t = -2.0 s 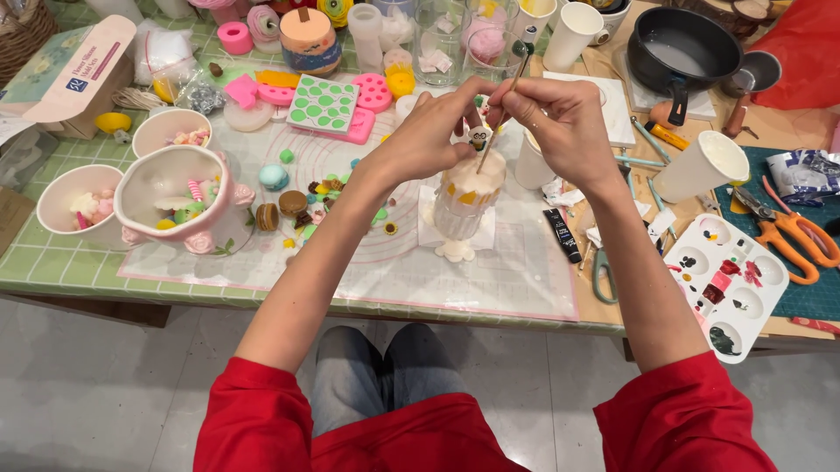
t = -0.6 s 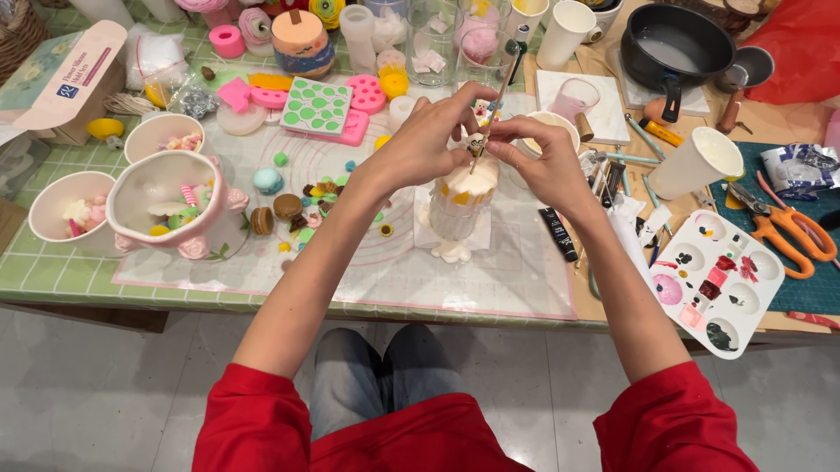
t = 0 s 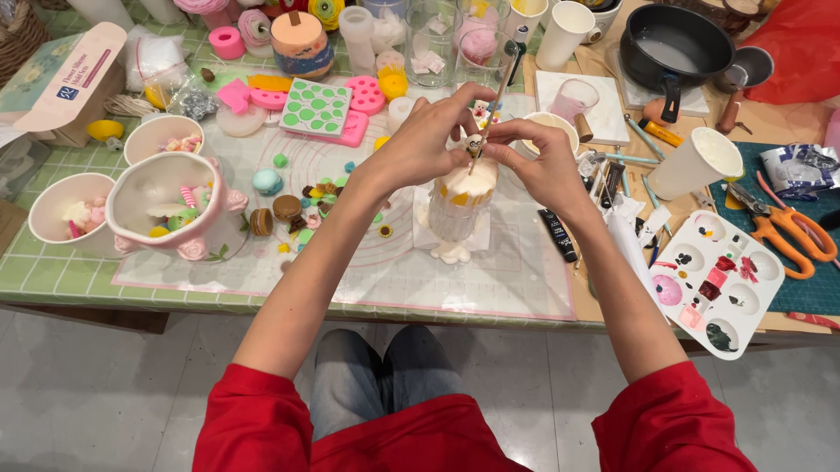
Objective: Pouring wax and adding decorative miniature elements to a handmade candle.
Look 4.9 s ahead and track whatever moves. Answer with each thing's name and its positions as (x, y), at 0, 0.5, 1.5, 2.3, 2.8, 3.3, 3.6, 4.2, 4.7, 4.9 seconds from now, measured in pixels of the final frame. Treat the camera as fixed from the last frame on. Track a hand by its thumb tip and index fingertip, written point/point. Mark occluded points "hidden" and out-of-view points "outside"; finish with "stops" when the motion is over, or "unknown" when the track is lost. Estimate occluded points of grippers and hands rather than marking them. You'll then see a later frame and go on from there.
left hand: (467, 166)/(493, 101) (466, 166)/(494, 103) (462, 138)/(481, 84) (477, 137)/(492, 87) (478, 140)/(492, 88) (456, 119)/(462, 75) (410, 136)/(413, 94) (374, 143)/(371, 103) (422, 201)/(424, 147) (426, 209)/(428, 152)
right hand: (488, 150)/(486, 135) (488, 149)/(486, 136) (492, 146)/(489, 130) (490, 149)/(489, 139) (490, 150)/(488, 140) (497, 143)/(489, 132) (494, 148)/(481, 136) (493, 150)/(480, 135) (526, 174)/(523, 138) (547, 209)/(545, 182)

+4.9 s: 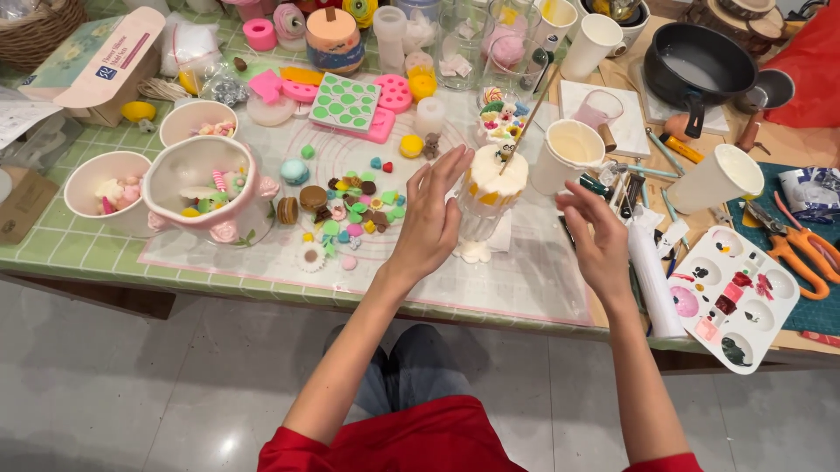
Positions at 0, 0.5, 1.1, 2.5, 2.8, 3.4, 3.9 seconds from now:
left hand: (451, 203)/(459, 148) (446, 210)/(462, 161) (321, 197)/(328, 178) (162, 205)/(185, 179) (184, 187)/(191, 184) (178, 186)/(186, 182) (175, 177)/(176, 179)
right hand: (568, 211)/(567, 184) (575, 234)/(575, 210) (537, 256)/(534, 239) (529, 228)/(509, 227) (303, 185)/(296, 191) (344, 178)/(333, 181) (410, 212)/(399, 214)

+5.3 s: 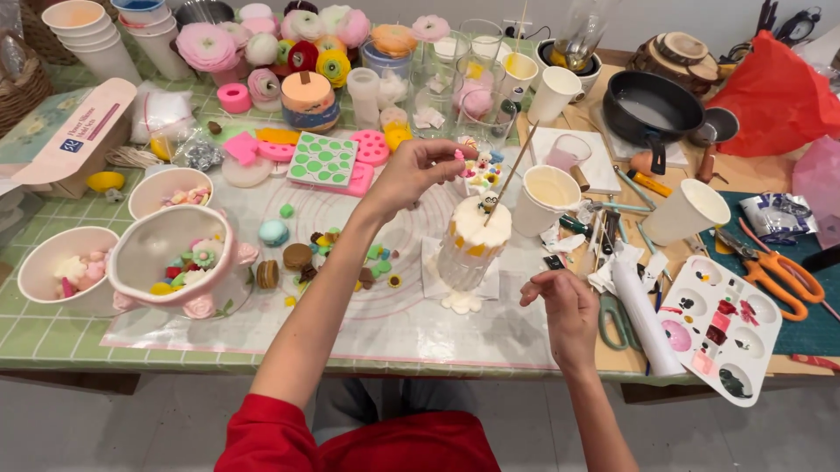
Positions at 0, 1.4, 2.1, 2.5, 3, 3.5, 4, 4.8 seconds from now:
pink ceramic bowl with roses: (178, 262) (178, 262) (178, 262) (178, 262) (178, 262) (178, 262) (140, 262) (74, 266)
wide white paper cup: (70, 269) (70, 269) (70, 269) (70, 269) (69, 277) (68, 284) outside (218, 236)
pink striped miniature candy: (459, 156) (382, 246) stops
bunch of pastel wax miniatures: (80, 273) (80, 273) (80, 273) (80, 273) (77, 279) (74, 285) outside (227, 237)
left hand: (465, 167)/(474, 156) (286, 256)/(298, 237) (304, 268)/(316, 258) (305, 270)/(316, 248) (74, 233)/(56, 217) (17, 292)/(35, 277) outside (165, 217)/(159, 196)
right hand: (563, 277)/(535, 281) (405, 340)/(399, 329) (419, 342)/(413, 334) (411, 343)/(404, 336) (390, 331)/(383, 322) (231, 282)/(258, 246) (200, 272)/(223, 237) (261, 279)/(252, 265)

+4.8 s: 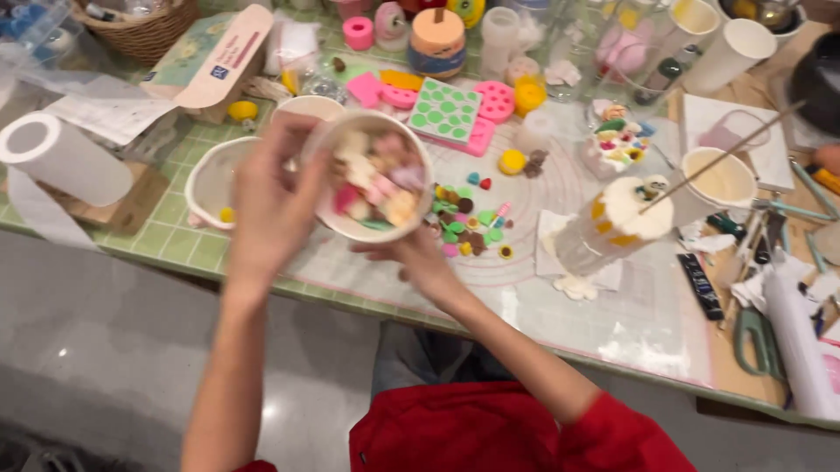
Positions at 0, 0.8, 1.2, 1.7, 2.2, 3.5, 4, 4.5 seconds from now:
wide white paper cup: (367, 177) (481, 205) (454, 183) (420, 157) (457, 139) (331, 215) (326, 237) (326, 233)
bunch of pastel wax miniatures: (375, 180) (489, 210) (458, 183) (415, 210) (408, 192) stops
left hand: (325, 149)/(322, 126) (476, 220)/(481, 187) (443, 218)/(443, 195) (396, 211)/(395, 176) (384, 222)/(371, 195) (325, 179)/(344, 167) (323, 201)/(327, 205) (310, 213)/(337, 183)
right hand: (387, 225)/(374, 208) (491, 237)/(497, 192) (469, 212)/(482, 164) (436, 206)/(455, 135) (462, 190)/(493, 121) (469, 192)/(458, 176) (442, 180)/(451, 174) (440, 177)/(453, 173)

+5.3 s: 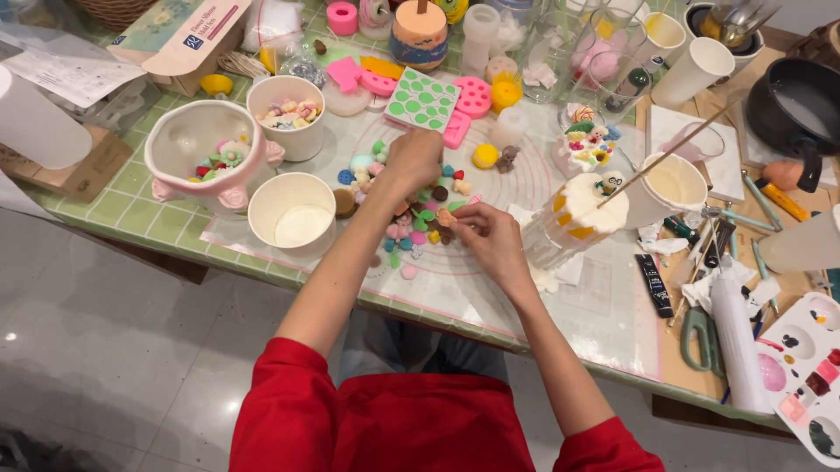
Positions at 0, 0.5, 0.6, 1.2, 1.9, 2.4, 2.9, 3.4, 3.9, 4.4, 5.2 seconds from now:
small orange wax piece: (445, 218) (436, 227) (436, 235) (450, 264) (626, 169) (586, 152) (590, 147) (582, 161) (576, 179) stops
green wax leaf: hidden (514, 163) (546, 161) (567, 166) (572, 163) (553, 143) (566, 142) (578, 141) (577, 147) stops
left hand: (429, 169)/(433, 163) (512, 156)/(511, 154) (543, 158)/(539, 158) (564, 167)/(561, 162) (573, 162)/(572, 155) (558, 137)/(557, 125) (584, 149)/(582, 142) (579, 161)/(568, 152) (572, 179)/(565, 171) stops
right hand: (454, 224)/(456, 215) (446, 234)/(445, 221) (447, 240)/(444, 228) (472, 270)/(465, 260) (639, 177)/(637, 165) (603, 154)/(595, 145) (601, 141)/(590, 136) (599, 148)/(590, 143) stops

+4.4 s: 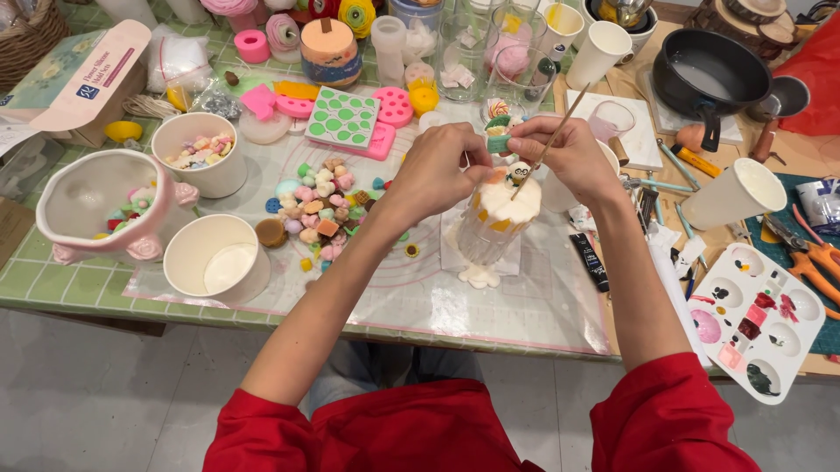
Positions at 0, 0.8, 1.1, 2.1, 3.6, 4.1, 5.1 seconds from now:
green wax leaf: (497, 144) (499, 144) (500, 148) (497, 158) (504, 159) stops
left hand: (492, 174)/(482, 170) (493, 173)/(482, 171) (492, 175)/(482, 170) (497, 156)/(488, 149) (501, 162)/(496, 153) (319, 149)/(320, 131) (314, 218)/(324, 200)
right hand: (514, 144)/(508, 138) (516, 144)/(510, 137) (516, 148)/(511, 143) (512, 150)/(504, 145) (519, 154)/(513, 151) (621, 161)/(614, 171) (360, 264)/(340, 238)

